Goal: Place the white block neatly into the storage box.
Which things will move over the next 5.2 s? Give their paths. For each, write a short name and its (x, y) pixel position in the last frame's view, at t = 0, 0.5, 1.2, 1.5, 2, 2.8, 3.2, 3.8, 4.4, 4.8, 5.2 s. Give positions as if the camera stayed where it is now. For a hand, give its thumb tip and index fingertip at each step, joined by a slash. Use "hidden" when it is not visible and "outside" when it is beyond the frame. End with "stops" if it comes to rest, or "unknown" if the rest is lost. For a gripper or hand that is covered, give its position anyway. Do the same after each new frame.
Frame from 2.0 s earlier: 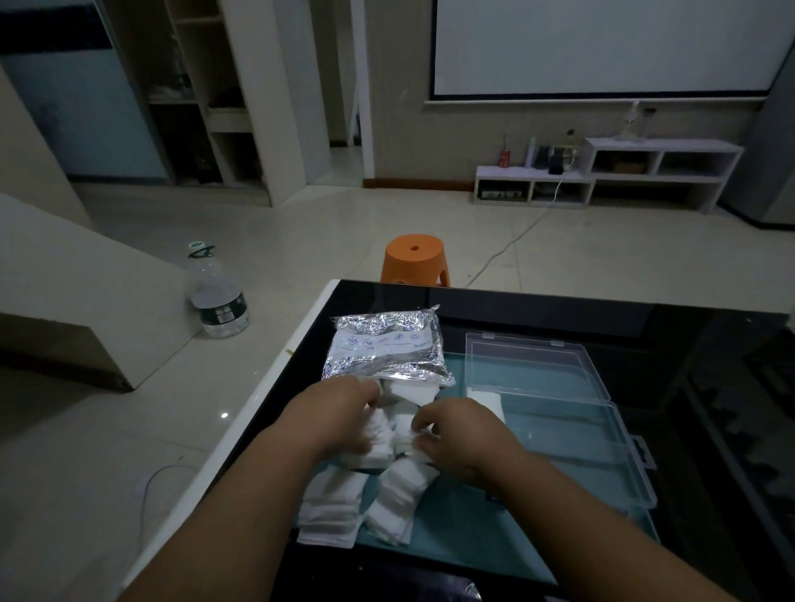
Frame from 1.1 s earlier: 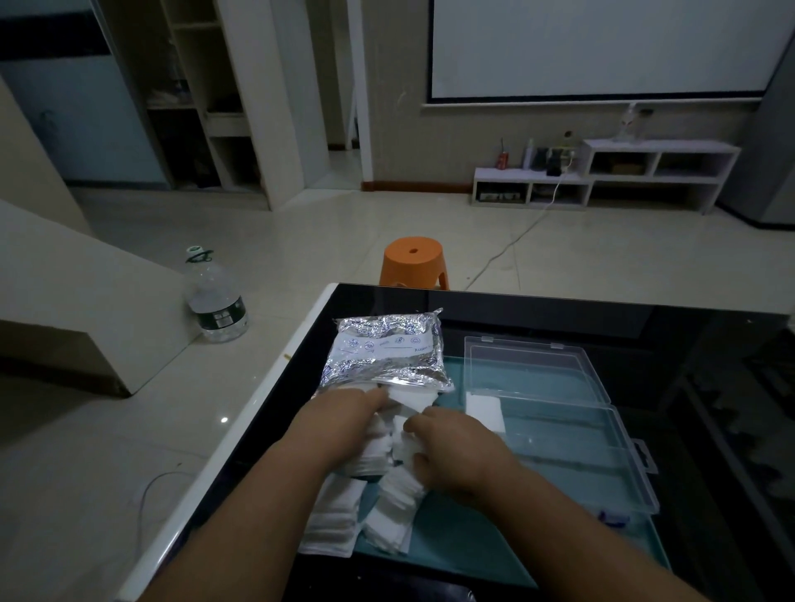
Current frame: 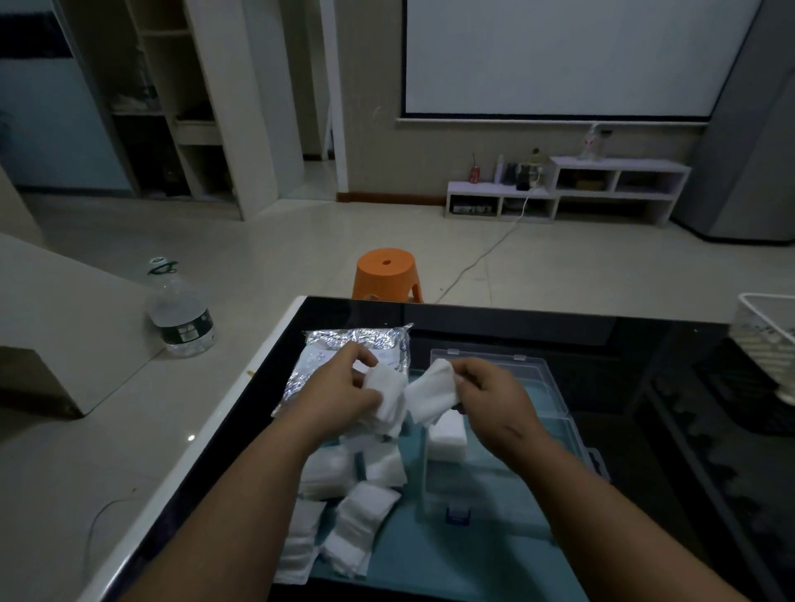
stack of white cotton pads: (400, 396) (435, 400) (432, 394) (424, 384) (410, 375) (422, 375) (432, 405) (439, 423) stops
left hand: (376, 393)/(377, 368) (416, 396)/(416, 380) (423, 391)/(419, 372) (413, 381)/(426, 366) (409, 374)/(403, 360) (413, 383)/(422, 367) (404, 407)/(424, 375) (421, 396)/(431, 394) (428, 391)/(433, 401) (422, 389)/(432, 392) (423, 390)/(431, 400)
right hand: (454, 371)/(436, 373) (459, 371)/(442, 375) (465, 368)/(457, 359) (443, 389)/(445, 387) (472, 366)/(468, 359) (449, 394)/(455, 360) (445, 424)/(449, 404) (429, 448)/(442, 417) stops

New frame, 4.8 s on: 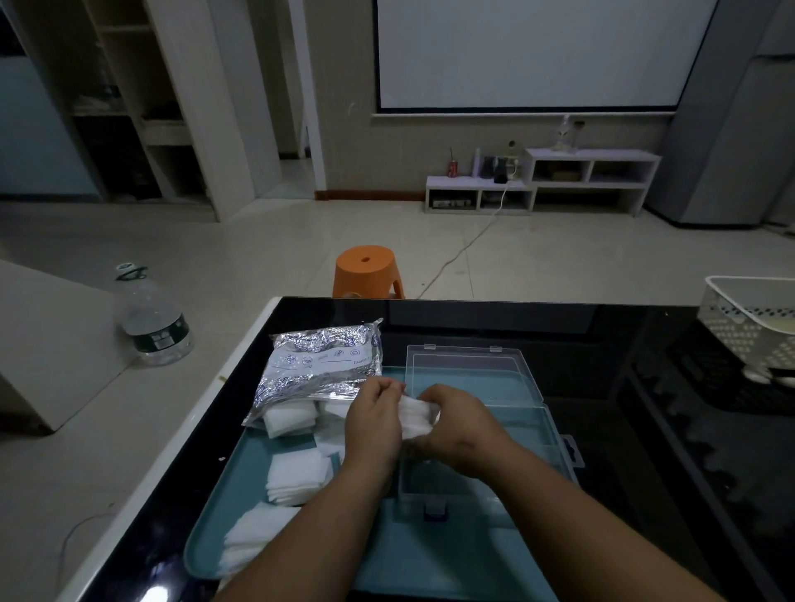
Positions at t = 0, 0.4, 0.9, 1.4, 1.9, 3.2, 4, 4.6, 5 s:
stack of white cotton pads: (416, 417) (417, 419) (418, 418) (412, 418) (413, 416) (460, 401) (464, 415) (465, 423) (463, 426)
left hand: (396, 387)/(405, 390) (397, 387)/(405, 398) (403, 386)/(406, 388) (399, 379)/(410, 391) (399, 379)/(414, 389) (448, 391)/(444, 391) (452, 403)/(448, 407) (449, 408)/(453, 410) (455, 420)/(450, 415)
right hand: (402, 441)/(414, 404) (399, 444)/(415, 409) (404, 439)/(413, 413) (393, 442)/(420, 415) (416, 437)/(417, 409) (469, 395)/(466, 391) (473, 410)/(464, 407) (469, 419)/(464, 413) (461, 430)/(461, 412)

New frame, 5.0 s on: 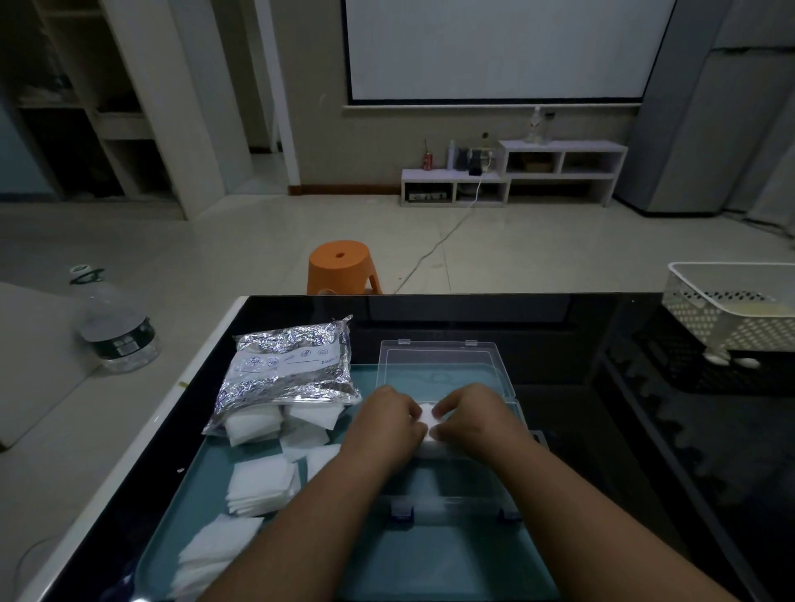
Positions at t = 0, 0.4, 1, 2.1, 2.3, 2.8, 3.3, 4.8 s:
stack of white cotton pads: (430, 423) (429, 424) (410, 438) stops
stack of white cotton pads: (262, 484) (262, 484) (262, 484) (278, 481) (284, 473) (284, 463) (301, 411) (367, 390)
left hand: (425, 417)/(421, 411) (419, 415)/(418, 415) (373, 395)/(384, 383) (281, 470)/(298, 443) (289, 453)/(301, 427) (279, 467)/(299, 429) (300, 414)/(305, 396) (370, 397)/(376, 378)
right hand: (431, 427)/(432, 408) (446, 421)/(431, 401) (418, 397)/(405, 381) (345, 472)/(345, 469) (344, 484)/(345, 476) (339, 441)/(344, 440) (379, 381)/(380, 388) (380, 377)/(376, 379)

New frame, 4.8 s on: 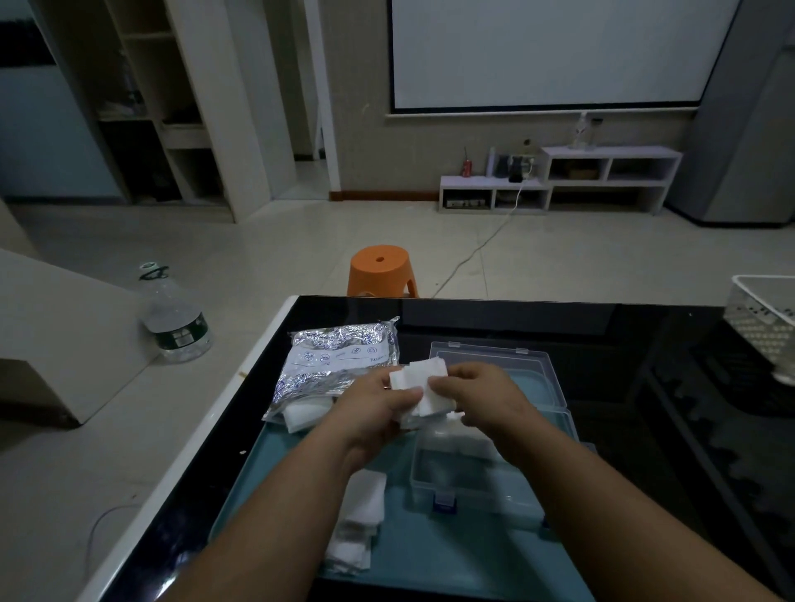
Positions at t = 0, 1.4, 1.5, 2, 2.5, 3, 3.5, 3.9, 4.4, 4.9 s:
stack of white cotton pads: (421, 387) (417, 377) (421, 380) (432, 410) (438, 412) (440, 419) (436, 419) (450, 378) (504, 391) (510, 417)
left hand: (421, 395)/(427, 377) (409, 384)/(407, 354) (409, 391)/(413, 360) (416, 381)/(424, 390) (418, 384)/(424, 394) (418, 391)/(424, 406) (408, 385)/(417, 404) (425, 355)/(431, 351) (492, 385)/(471, 375) (502, 397)/(493, 399)
right hand: (433, 376)/(429, 377) (423, 392)/(430, 384) (427, 395)/(433, 385) (424, 438)/(429, 402) (425, 438)/(434, 404) (431, 442)/(432, 413) (432, 443)/(432, 412) (452, 402)/(458, 387) (510, 387)/(519, 375) (514, 402)/(511, 402)

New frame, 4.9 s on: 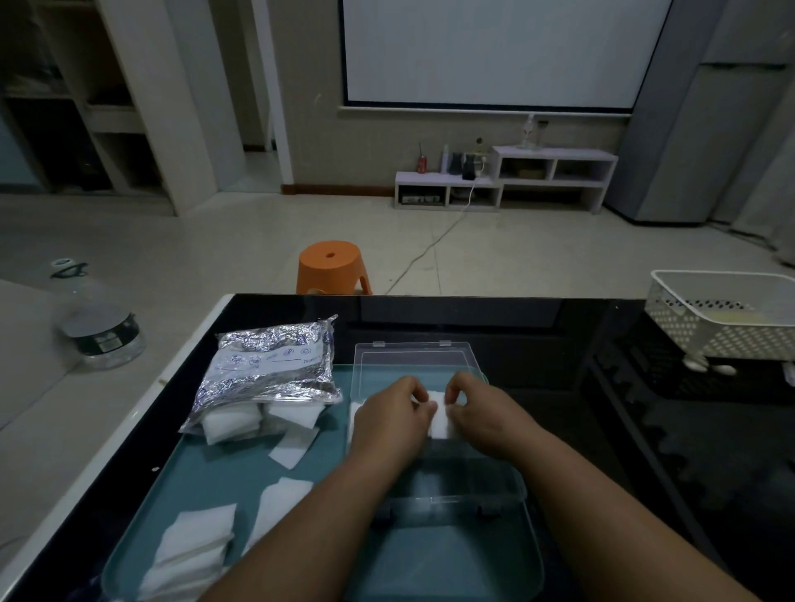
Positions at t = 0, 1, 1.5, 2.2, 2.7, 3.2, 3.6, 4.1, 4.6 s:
stack of white cotton pads: (439, 416) (441, 426) (437, 425) (410, 444) stops
stack of white cotton pads: (277, 509) (277, 509) (277, 509) (277, 509) (270, 541) (280, 526) (283, 522) (290, 455) (313, 396)
left hand: (434, 395)/(426, 397) (435, 423)/(431, 399) (426, 409)/(427, 401) (321, 407)/(319, 406) (281, 566)/(304, 482) (293, 539)/(304, 468) (296, 536)/(311, 469) (320, 455)/(311, 414) (325, 369)/(321, 361)
right hand: (446, 400)/(444, 399) (459, 430)/(439, 408) (455, 408)/(442, 383) (353, 410)/(385, 328) (353, 415)/(356, 377) (356, 417)/(358, 385) (355, 417)/(357, 385) (359, 403)/(362, 374) (343, 413)/(358, 397)

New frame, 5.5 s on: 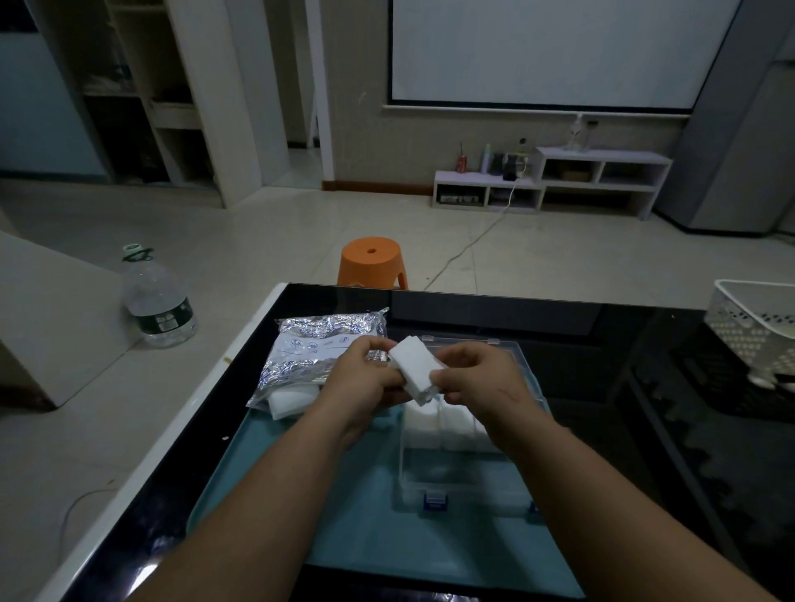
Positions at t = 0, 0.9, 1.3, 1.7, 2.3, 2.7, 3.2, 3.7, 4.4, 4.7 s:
stack of white cotton pads: (417, 367) (419, 406) (424, 405) (450, 369) (507, 395) (528, 395) (534, 413) (529, 421) (536, 426) hidden
left hand: (402, 381)/(401, 351) (402, 376)/(413, 379) (408, 379)/(415, 389) (434, 368)/(426, 348) (498, 394)/(487, 391) (516, 390)/(516, 384) (517, 404)/(523, 388) (511, 421)/(518, 410) (491, 394)/(500, 382) (427, 393)/(442, 378)
right hand: (434, 374)/(432, 359) (423, 423)/(420, 400) (406, 417)/(412, 398) (450, 374)/(458, 370) (508, 389)/(518, 386) (529, 384)/(533, 385) (536, 398)/(530, 396) (542, 422)/(532, 432) (505, 383)/(497, 372) (468, 392)/(456, 372)

